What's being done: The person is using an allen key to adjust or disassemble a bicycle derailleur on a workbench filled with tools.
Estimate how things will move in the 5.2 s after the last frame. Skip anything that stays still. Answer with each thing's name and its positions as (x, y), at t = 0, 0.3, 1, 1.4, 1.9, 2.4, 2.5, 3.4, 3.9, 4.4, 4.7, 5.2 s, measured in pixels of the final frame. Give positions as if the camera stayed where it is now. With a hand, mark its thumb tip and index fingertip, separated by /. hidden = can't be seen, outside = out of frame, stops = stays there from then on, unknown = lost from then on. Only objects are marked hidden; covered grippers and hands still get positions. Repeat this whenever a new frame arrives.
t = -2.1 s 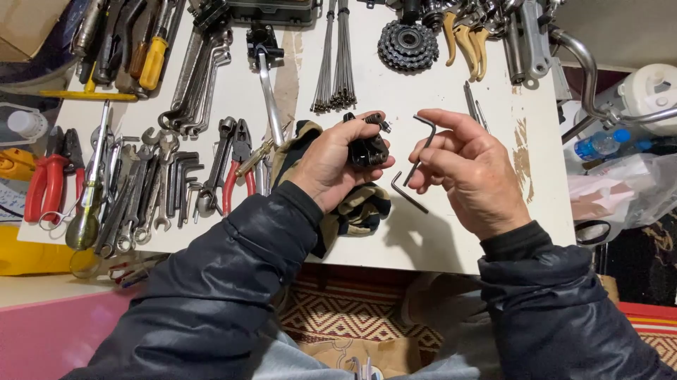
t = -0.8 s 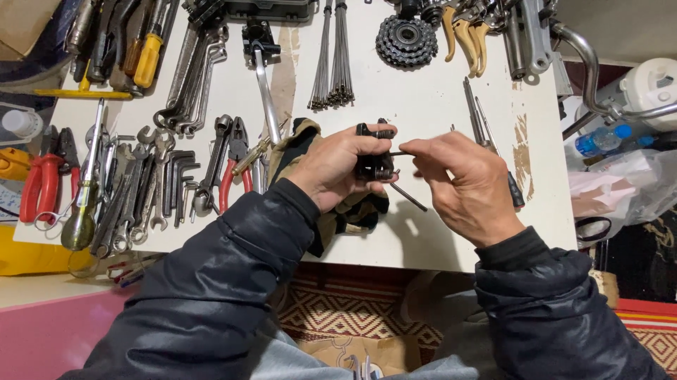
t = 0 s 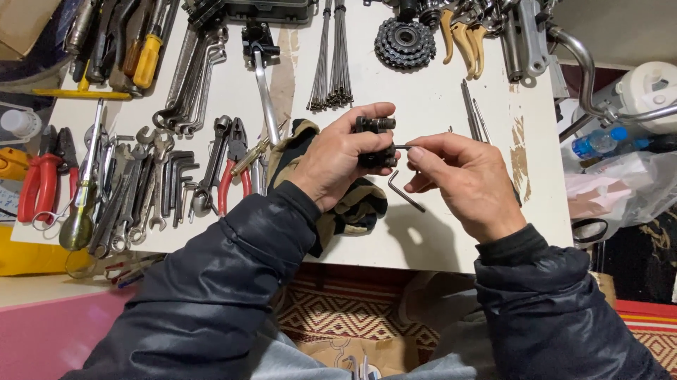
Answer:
black bicycle derailleur part: (373, 141) (376, 134) (384, 136) (387, 138) (385, 136) (382, 134) (381, 134) (385, 135) (382, 153) (382, 138) stops
long dark allen key: (410, 149) (415, 149) (419, 171) (423, 173) (423, 172) (422, 172) (421, 172) (419, 153) (428, 149) (418, 153) (420, 174) (419, 177)
left hand: (391, 138)/(393, 109) (395, 145)/(387, 102) (395, 155)/(398, 100) (395, 156)/(399, 101) (396, 154)/(400, 101) (399, 155)/(397, 101) (399, 153)/(396, 101) (407, 150)/(402, 114) (395, 137)/(398, 141) (398, 146)/(396, 111) (399, 149)/(395, 104) (403, 153)/(403, 115)
right hand: (411, 152)/(405, 149) (413, 151)/(407, 152) (415, 150)/(412, 158) (419, 153)/(413, 160) (420, 151)/(415, 159) (414, 152)/(411, 159) (414, 152)/(411, 158) (419, 156)/(416, 155) (420, 148)/(420, 142) (413, 154)/(411, 156) (414, 154)/(408, 162) (414, 160)/(413, 163)

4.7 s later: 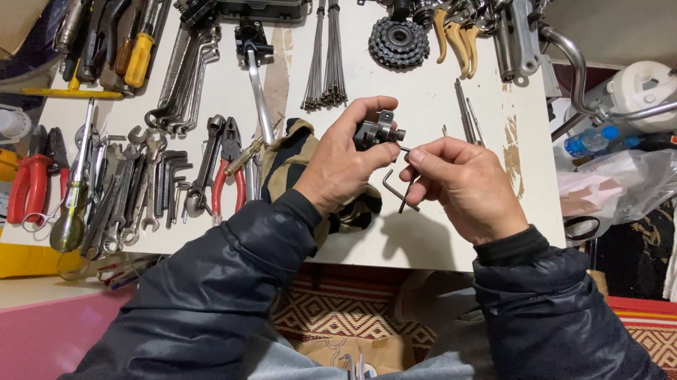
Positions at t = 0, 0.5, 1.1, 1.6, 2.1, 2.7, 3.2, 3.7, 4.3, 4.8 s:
black bicycle derailleur part: (378, 133) (379, 135) (374, 148) (381, 142) (381, 135) (385, 140) (385, 140) (387, 155) (383, 143) (383, 141)
long dark allen key: (415, 173) (413, 175) (423, 147) (411, 154) (419, 173) (423, 177) (421, 177) (421, 154) (423, 167) (426, 171)
left hand: (393, 147)/(389, 103) (398, 152)/(397, 114) (387, 132)/(391, 126) (391, 143)/(399, 114) (393, 154)/(405, 112) (393, 161)/(412, 116) (399, 158)/(410, 118) (397, 144)/(405, 142) (399, 156)/(405, 120) (405, 162)/(407, 123)
right hand: (408, 153)/(403, 161) (409, 158)/(407, 162) (422, 149)/(421, 144) (410, 156)/(405, 156) (412, 152)/(408, 155) (414, 156)/(412, 161) (413, 160)/(412, 158) (417, 149)/(415, 144) (420, 153)/(414, 151) (422, 150)/(416, 150)

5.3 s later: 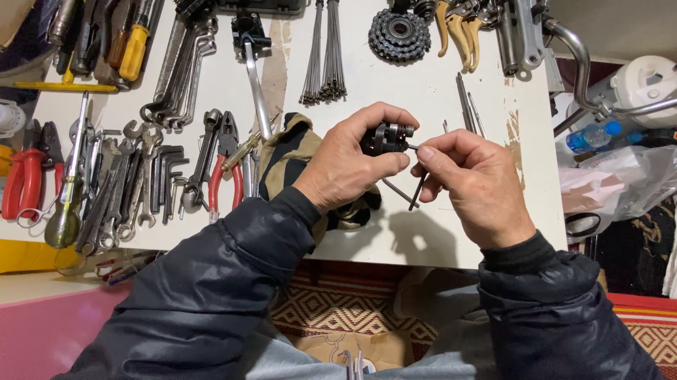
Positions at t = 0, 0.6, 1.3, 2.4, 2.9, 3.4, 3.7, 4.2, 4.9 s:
left hand: (407, 159)/(411, 120) (408, 155)/(408, 127) (403, 136)/(407, 123) (393, 151)/(410, 125) (392, 151)/(412, 125) (392, 152)/(410, 123) (396, 150)/(415, 121) (396, 149)/(414, 121) (392, 153)/(409, 125)

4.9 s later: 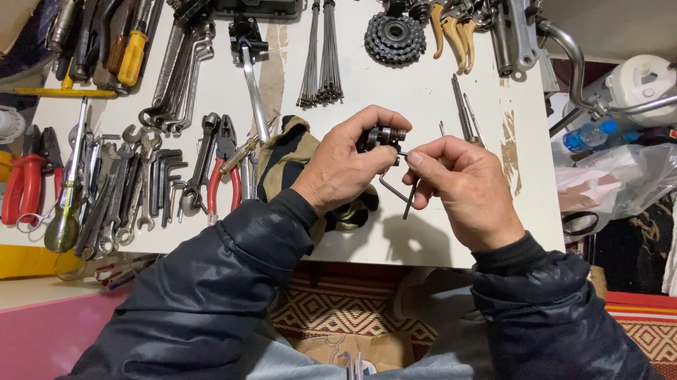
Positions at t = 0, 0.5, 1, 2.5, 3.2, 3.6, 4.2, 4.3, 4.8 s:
black bicycle derailleur part: (381, 140) (380, 141) (380, 141) (377, 154) (335, 178) (320, 188) (316, 176) stops
long dark allen key: (416, 178) (417, 175) (417, 175) (412, 150) (375, 171) (359, 176) (353, 161) (355, 167) (329, 174)
left hand: (387, 156)/(404, 128) (393, 146)/(404, 121) (393, 147)/(403, 123) (406, 148)/(400, 145) (366, 190)/(353, 173) (347, 199)/(337, 183) (338, 190)/(328, 178) (338, 188)/(331, 175) (322, 167)/(308, 162)
right hand: (408, 155)/(405, 160) (410, 154)/(406, 156) (411, 152)/(409, 155) (416, 150)/(412, 151) (364, 191)/(376, 152) (353, 176)/(362, 149) (343, 156)/(351, 139) (341, 140)/(359, 156) (335, 164)/(345, 166)

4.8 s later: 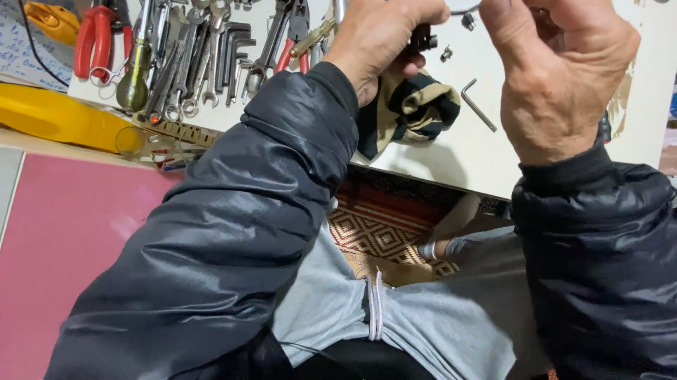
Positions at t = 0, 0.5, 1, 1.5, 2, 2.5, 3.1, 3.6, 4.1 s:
black bicycle derailleur part: (421, 35) (416, 18) (436, 49) (428, 64) (429, 52) (424, 41) (427, 56) (428, 51) (425, 36)
long dark allen key: (469, 9) (488, 15) (510, 30) (497, 36) (483, 39) (482, 50) (489, 42) (487, 32) (485, 37)
left hand: (442, 19)/(422, 15) outside/(438, 2) (469, 52)/(461, 41) (474, 35)/(445, 50) (466, 17)/(448, 36) (456, 3)/(444, 27) (469, 24)/(450, 38) (466, 15)/(452, 35) outside/(443, 23)
right hand: outside/(492, 1) (503, 51)/(507, 41) outside outside (489, 36)/(486, 35) (473, 98)/(480, 71) (502, 24)/(493, 24) outside (473, 85)/(490, 69)

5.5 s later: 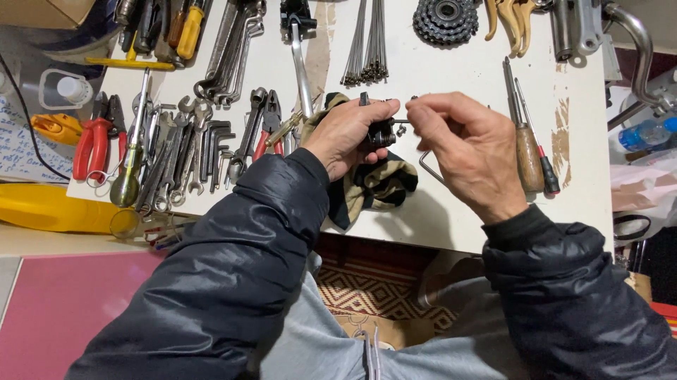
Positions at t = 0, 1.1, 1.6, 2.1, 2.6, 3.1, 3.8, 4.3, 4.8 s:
long dark allen key: (407, 120) (423, 112) (415, 121) (412, 130) (419, 135) (415, 129) (416, 134) (414, 137) (412, 108)
left hand: (399, 100)/(387, 115) (407, 120)/(399, 127) (403, 108)/(392, 120) (396, 106)/(389, 115) (398, 117)/(394, 120) (401, 121)/(393, 123) (401, 123)/(394, 124) (403, 129)/(397, 130) (400, 127)/(393, 129)
right hand: (417, 112)/(408, 111) (415, 109)/(431, 82) (417, 101)/(411, 112) (407, 152)/(414, 135) (414, 162)/(414, 140) (421, 135)/(414, 125) (419, 143)/(410, 132) (417, 125)/(420, 113) (412, 115)/(405, 100)

